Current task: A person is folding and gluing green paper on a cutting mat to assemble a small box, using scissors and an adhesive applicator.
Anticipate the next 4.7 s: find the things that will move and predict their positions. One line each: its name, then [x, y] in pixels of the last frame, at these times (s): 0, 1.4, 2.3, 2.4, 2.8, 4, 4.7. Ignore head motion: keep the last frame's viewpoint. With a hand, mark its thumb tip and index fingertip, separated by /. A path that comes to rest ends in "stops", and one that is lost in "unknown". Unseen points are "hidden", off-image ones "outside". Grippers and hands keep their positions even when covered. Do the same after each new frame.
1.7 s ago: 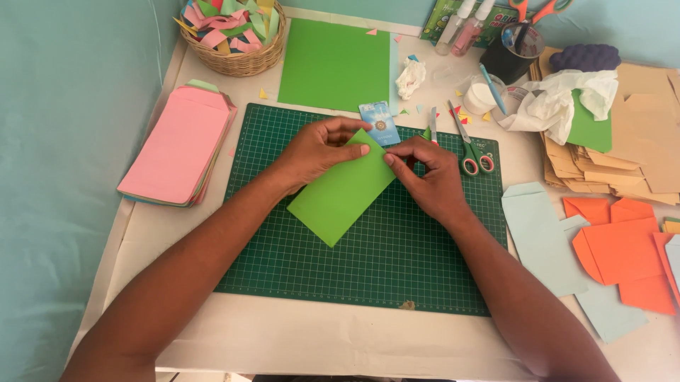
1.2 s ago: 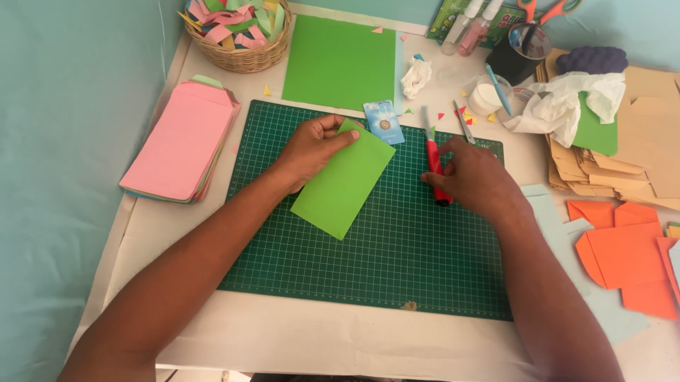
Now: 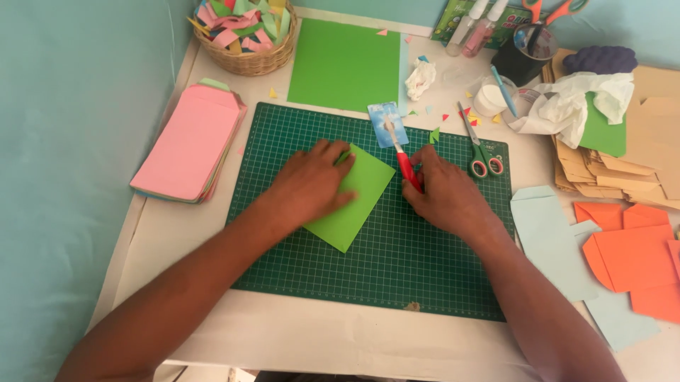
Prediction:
green paper envelope: [351, 198] [364, 201] stops
red utility knife: [405, 166] [378, 190] [378, 189] [378, 190] [378, 189] [385, 189] [386, 188]
left hand: [351, 194]/[351, 164] [342, 207]/[349, 174] stops
right hand: [407, 188]/[415, 169] [388, 204]/[374, 179] [388, 202]/[375, 178] [390, 203]/[375, 179] [388, 203]/[375, 178] [397, 203]/[380, 176] [398, 203]/[383, 176]

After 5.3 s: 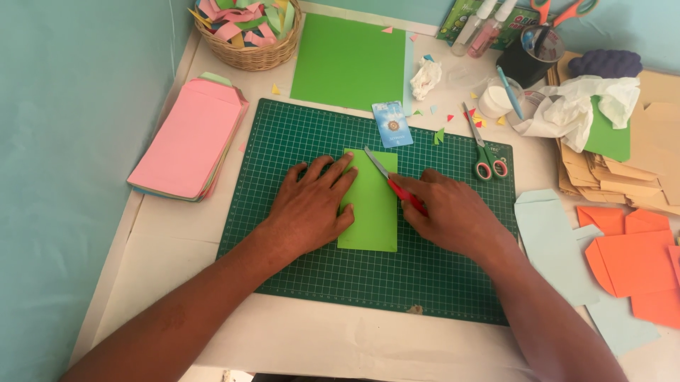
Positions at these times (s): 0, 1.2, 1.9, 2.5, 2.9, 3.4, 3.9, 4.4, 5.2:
green paper envelope: [370, 201] [369, 200] [369, 200] [370, 201] [369, 200] [370, 200] [369, 200] [350, 185] [344, 197]
red utility knife: [396, 189] [399, 189] [402, 189] [404, 189] [406, 190] [407, 190] [436, 164] [432, 170] [426, 162]
left hand: [345, 208]/[355, 173] [345, 208]/[355, 173] [346, 207]/[354, 173] [345, 207]/[354, 174] [345, 208]/[354, 173] [345, 207]/[354, 173] [362, 219]/[355, 174] [349, 199]/[359, 177] [363, 188]/[368, 151]
right hand: [409, 203]/[393, 178] [412, 203]/[395, 178] [413, 205]/[397, 180] [416, 205]/[398, 180] [418, 206]/[401, 181] [419, 204]/[402, 178] [442, 183]/[434, 153] [438, 190]/[437, 157] [424, 175]/[416, 159]

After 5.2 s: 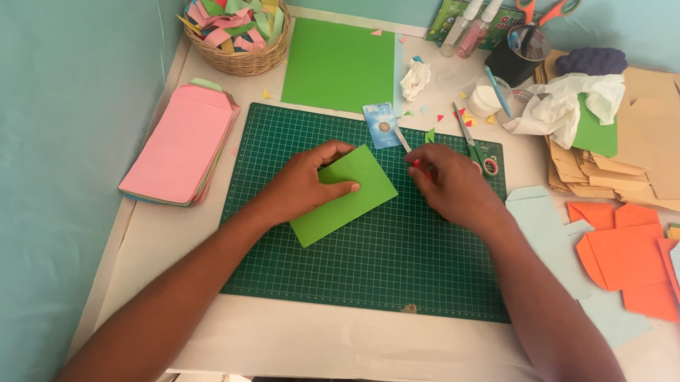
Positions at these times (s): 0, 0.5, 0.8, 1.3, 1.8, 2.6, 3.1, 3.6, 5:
green paper envelope: [336, 198] [335, 189] [330, 187] [330, 176] stops
red utility knife: [415, 161] [417, 165] [417, 165] [439, 161] [464, 137] [452, 137] stops
blue plastic card: [382, 125] [382, 125] [382, 125] [382, 125] [382, 125] [380, 122] [394, 145] [384, 180] [386, 131]
left hand: [354, 189]/[358, 152] [348, 178]/[374, 140] [339, 174]/[367, 140] [344, 192]/[348, 162] [345, 188]/[348, 165] [337, 190]/[351, 176] [343, 193]/[348, 173] stops
right hand: [415, 174]/[406, 159] [405, 182]/[389, 181] [392, 187]/[387, 188] [445, 182]/[456, 160] [459, 156]/[475, 142] [375, 131]/[408, 117] [400, 154]/[399, 139] [376, 193]/[379, 173] [374, 136]/[391, 124]

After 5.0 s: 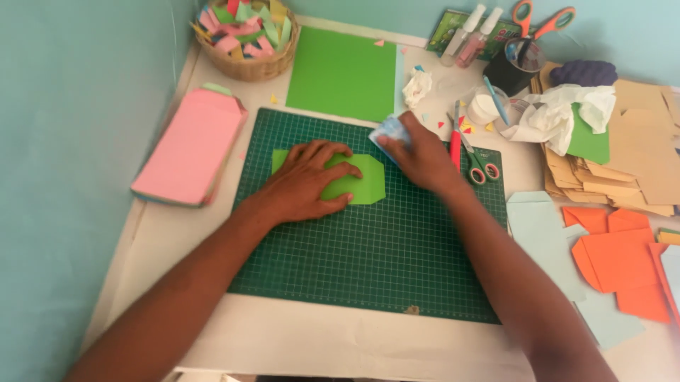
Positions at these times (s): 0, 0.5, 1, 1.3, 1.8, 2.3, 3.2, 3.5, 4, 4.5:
blue plastic card: [391, 138] [394, 185] [388, 174] [385, 156] [391, 171] [390, 189] [382, 142] [392, 159] [388, 173] [389, 139]
right hand: [379, 143]/[395, 131] [383, 196]/[391, 180] [378, 185]/[386, 168] [375, 164]/[384, 149] [382, 180]/[392, 168] [379, 203]/[385, 184] [375, 152]/[389, 137] [382, 168]/[395, 158] [380, 186]/[391, 171] [379, 146]/[396, 137]

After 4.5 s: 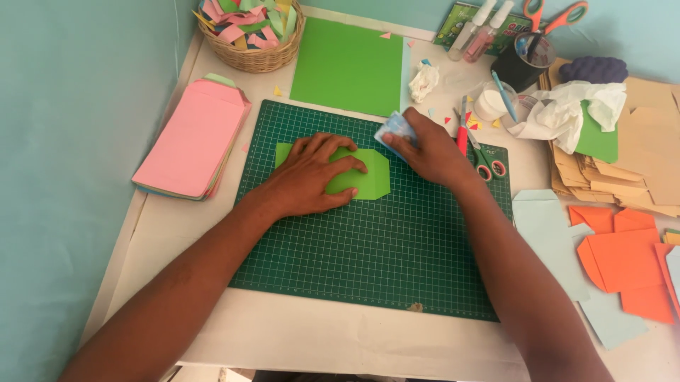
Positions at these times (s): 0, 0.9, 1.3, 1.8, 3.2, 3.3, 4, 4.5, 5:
blue plastic card: [395, 134] [389, 137] [395, 169] [394, 178] [410, 167] [408, 170] [403, 164] [399, 182] [395, 163]
right hand: [384, 140]/[402, 131] [380, 144]/[394, 132] [386, 177]/[396, 167] [385, 189]/[396, 177] [405, 163]/[414, 160] [404, 167]/[411, 164] [403, 161]/[406, 154] [395, 191]/[397, 177] [391, 171]/[394, 158]

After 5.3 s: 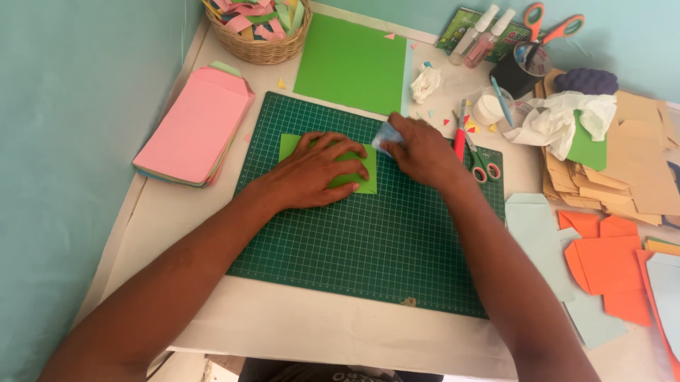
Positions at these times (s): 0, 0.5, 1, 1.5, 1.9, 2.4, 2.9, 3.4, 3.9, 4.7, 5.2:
blue plastic card: [389, 138] [400, 178] [396, 182] [400, 183] [396, 173] [387, 134] [398, 184] [390, 157] [398, 140] [396, 173] [391, 144]
right hand: [386, 148]/[391, 131] [394, 183]/[398, 173] [389, 191]/[381, 169] [393, 188]/[395, 184] [389, 182]/[394, 173] [380, 143]/[390, 134] [388, 189]/[394, 181] [380, 166]/[389, 152] [386, 145]/[402, 136] [385, 184]/[391, 171] [382, 150]/[389, 136]

